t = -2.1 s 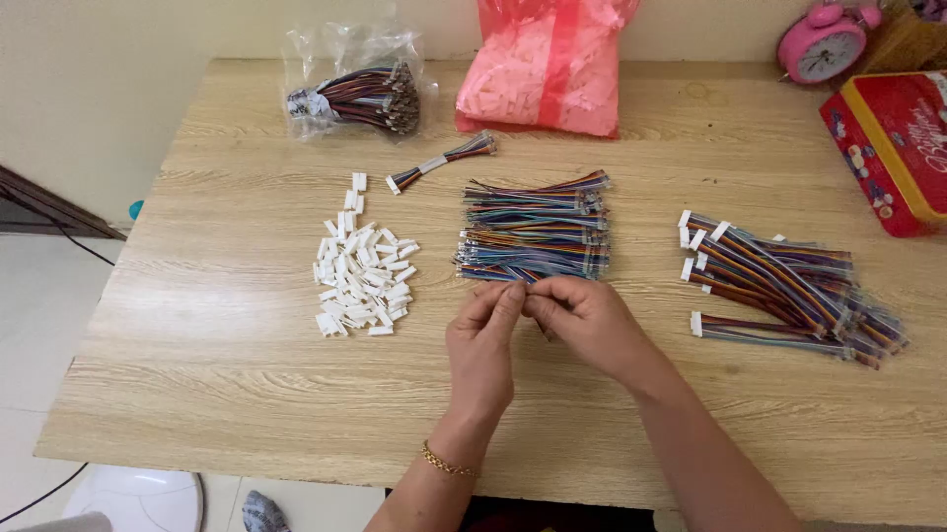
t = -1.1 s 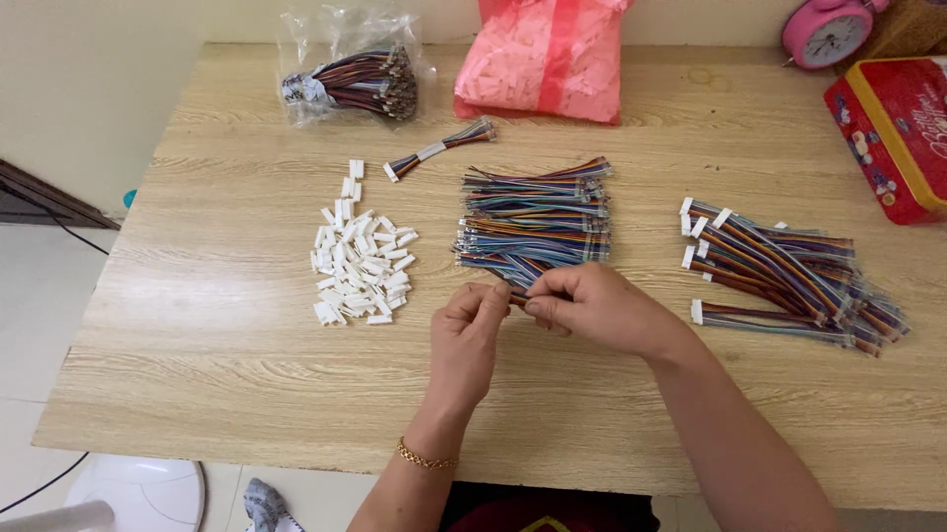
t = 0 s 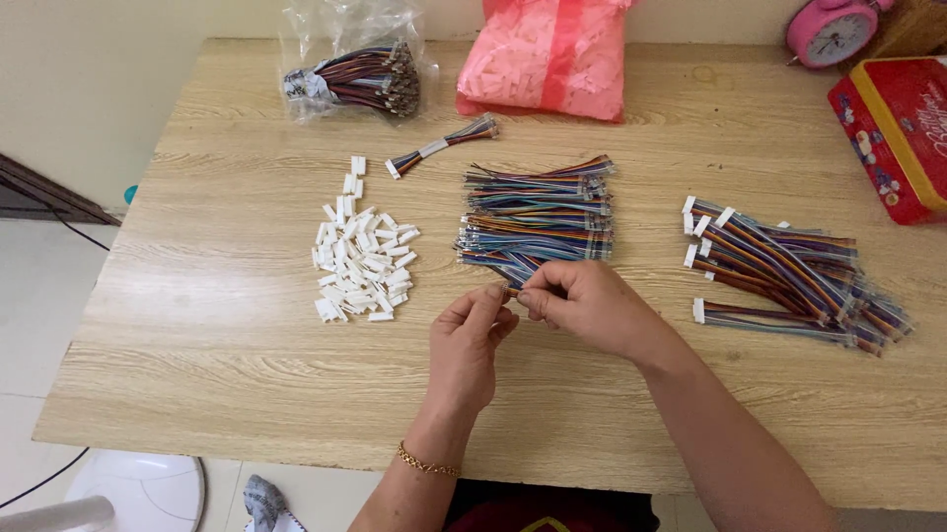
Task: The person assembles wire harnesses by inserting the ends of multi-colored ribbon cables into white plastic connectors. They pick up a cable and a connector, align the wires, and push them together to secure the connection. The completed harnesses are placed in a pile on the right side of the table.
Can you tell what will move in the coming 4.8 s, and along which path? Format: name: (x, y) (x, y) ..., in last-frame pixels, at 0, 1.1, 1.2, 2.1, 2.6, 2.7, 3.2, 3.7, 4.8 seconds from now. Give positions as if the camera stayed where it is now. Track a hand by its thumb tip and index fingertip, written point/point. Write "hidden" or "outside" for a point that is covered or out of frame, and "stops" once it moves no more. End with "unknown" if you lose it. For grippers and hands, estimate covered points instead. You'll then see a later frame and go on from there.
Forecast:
multi-colored ribbon cable: (536, 297) (539, 296) (540, 297) (536, 291) (544, 300) (545, 301) (566, 314) (568, 317) (573, 319)
white plastic connector: (404, 259) (404, 259) (404, 259) (414, 257) (505, 316) (503, 314) (483, 304) (490, 307) (492, 311)
left hand: (490, 291)/(502, 293) (502, 295)/(513, 294) (504, 295)/(514, 295) (432, 261)/(428, 256) (501, 321)/(505, 311) (500, 319)/(504, 308) (473, 298)/(483, 278) (482, 302)/(494, 282) (483, 309)/(492, 290)
right hand: (525, 296)/(526, 303) (524, 299)/(520, 303) (525, 300)/(524, 309) (513, 293)/(515, 303) (518, 301)/(514, 309) (517, 302)/(514, 309) (523, 319)/(525, 321) stops

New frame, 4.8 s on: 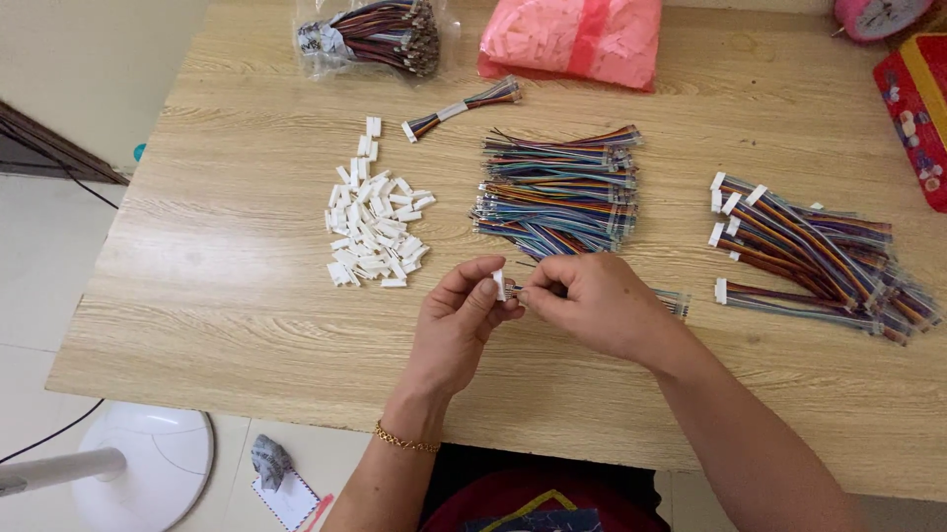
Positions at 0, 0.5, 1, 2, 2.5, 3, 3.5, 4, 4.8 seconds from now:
multi-colored ribbon cable: (583, 296) (584, 297) (586, 298) (587, 294) (588, 292) (587, 291) (587, 293) (591, 294) (517, 272)
white plastic connector: (499, 285) (499, 284) (500, 287) (507, 282) (509, 285) (508, 283) (506, 286) (505, 284) (438, 271)
left hand: (490, 283)/(499, 264) (489, 280)/(499, 262) (491, 283)/(501, 267) (503, 286)/(509, 276) (505, 289)/(512, 281) (502, 288)/(509, 280) (501, 288)/(508, 281) (501, 288)/(508, 282) (432, 274)/(441, 265)
right hand: (527, 296)/(530, 296) (527, 297)/(530, 297) (529, 298)/(533, 299) (531, 292)/(532, 299) (532, 290)/(531, 296) (533, 299)/(539, 297) (525, 303)/(531, 302) (521, 293)/(528, 298) (584, 273)/(578, 259)

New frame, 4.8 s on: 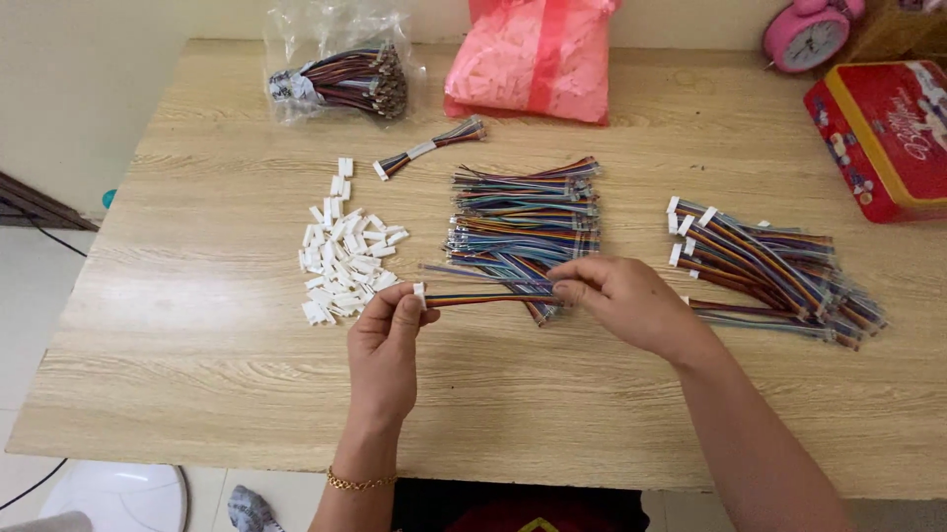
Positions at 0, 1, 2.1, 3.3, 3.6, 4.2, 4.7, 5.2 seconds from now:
multi-colored ribbon cable: (496, 294) (478, 287) (508, 306) (529, 329) (523, 327) (536, 335) (538, 340) (550, 333)
white plastic connector: (419, 296) hidden hidden hidden hidden hidden hidden (483, 329)
left hand: (414, 299)/(422, 290) (524, 303)/(519, 303) (426, 276)/(445, 271) (489, 288)/(498, 297) (488, 292)/(495, 291) (479, 290)/(500, 294) (491, 297)/(502, 301) (443, 309)/(444, 295)
right hand: (559, 292)/(553, 279) (523, 301)/(522, 307) (568, 311)/(565, 317) (506, 299)/(503, 302) (514, 303)/(514, 310) (512, 301)/(511, 304) (510, 304)/(511, 312) (521, 295)/(524, 303)

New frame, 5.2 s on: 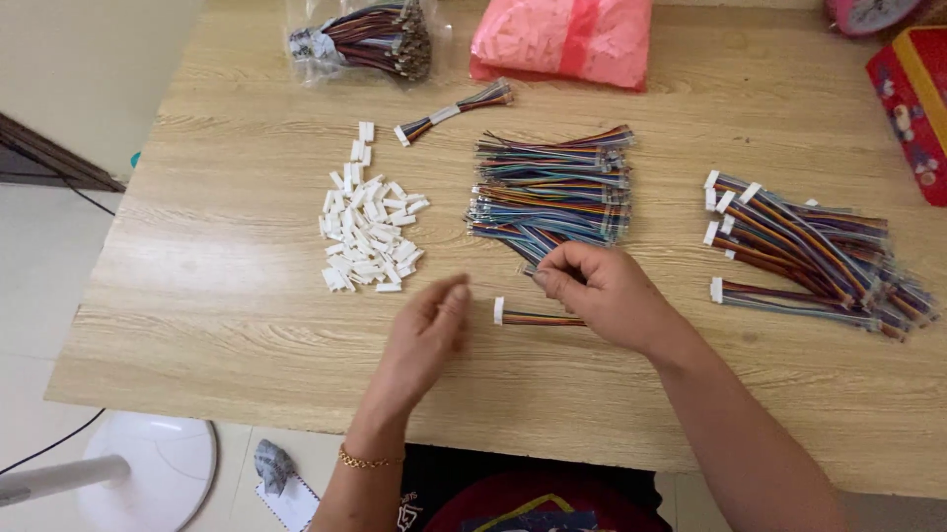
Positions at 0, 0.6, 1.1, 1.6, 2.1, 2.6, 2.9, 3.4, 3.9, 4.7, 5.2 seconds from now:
multi-colored ribbon cable: (568, 316) (563, 321) (571, 317) (582, 316) (588, 315) stops
left hand: (458, 290)/(459, 275) (494, 311)/(503, 302) (488, 309)/(503, 304) (492, 307)/(504, 301) (493, 307)/(509, 301) (495, 304)/(508, 309) (497, 305)/(507, 304) (492, 305)/(505, 301) (498, 305)/(508, 300) stops
right hand: (539, 277)/(542, 285) (531, 288)/(531, 292) (528, 311)/(530, 304) (529, 310)/(534, 304) (532, 311)/(537, 305) (530, 310)/(538, 306) (532, 305)/(538, 300) (531, 307)/(538, 303) (530, 307)/(538, 302) (529, 308)/(536, 303) (538, 304)/(544, 296)

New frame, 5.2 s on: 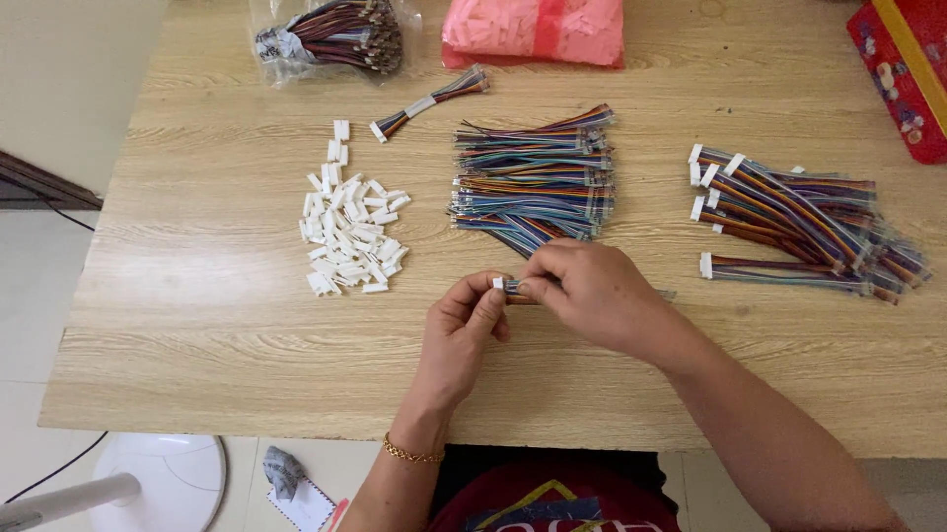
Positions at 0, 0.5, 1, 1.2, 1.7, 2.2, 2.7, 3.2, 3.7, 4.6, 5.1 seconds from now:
multi-colored ribbon cable: (583, 294) (582, 294) (584, 298) (588, 297) (586, 295) (586, 294) (816, 221) (791, 214) stops
white plastic connector: (499, 287) (502, 288) (502, 294) (505, 289) (504, 292) (505, 291) (717, 175) stops
multi-colored ribbon cable: (540, 126) (540, 126) (540, 126) (540, 126) (540, 126) (540, 126) (540, 126) (540, 126) (518, 129) (432, 222) (410, 254)
left hand: (497, 291)/(507, 284) (501, 291)/(512, 284) (500, 296)/(512, 289) (503, 294)/(513, 285) (500, 294)/(512, 287) (501, 293)/(510, 289) (478, 285)/(481, 263) (492, 306)/(493, 281) (499, 315)/(504, 292) (513, 253)/(526, 234) (502, 247)/(521, 255)
right hand: (529, 288)/(536, 280) (527, 287)/(535, 280) (524, 295)/(529, 289) (520, 299)/(532, 289) (520, 294)/(529, 288) (519, 291)/(525, 286) (734, 184)/(743, 183) (577, 170)/(584, 150) (566, 137)/(564, 115) (546, 199)/(536, 183) (540, 246)/(530, 229)

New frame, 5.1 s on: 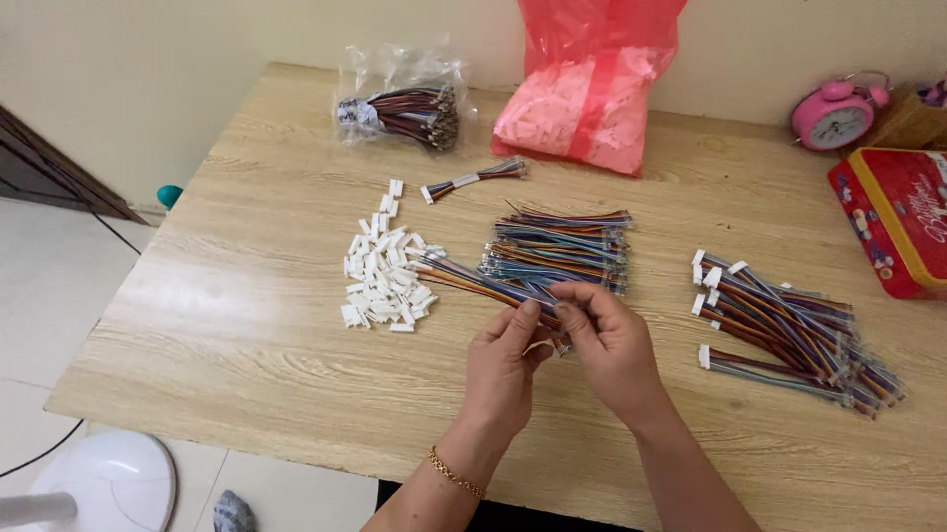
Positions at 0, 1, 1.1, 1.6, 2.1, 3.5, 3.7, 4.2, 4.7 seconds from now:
multi-colored ribbon cable: (491, 287) (543, 313) (549, 314) (539, 321) (546, 323) (549, 325) (550, 322) (557, 325) (565, 330)
white plastic connector: (401, 327) (401, 327) (401, 327) (401, 327) (401, 327) (401, 327) (401, 327) (418, 306) (499, 319)
left hand: (529, 304)/(544, 314) (468, 291)/(481, 285) (481, 295)/(496, 293) (514, 310)/(524, 308) (518, 311)/(526, 319) (523, 315)/(528, 326) (504, 315)/(506, 307) (420, 315)/(415, 308) (501, 330)/(505, 315)
right hand: (563, 309)/(554, 293) (613, 325)/(611, 304) (613, 322)/(610, 302) (535, 319)/(533, 300) (526, 322)/(521, 327) (538, 329)/(537, 335) (539, 327)/(539, 334) (537, 331)/(537, 338) (536, 334)/(535, 344)

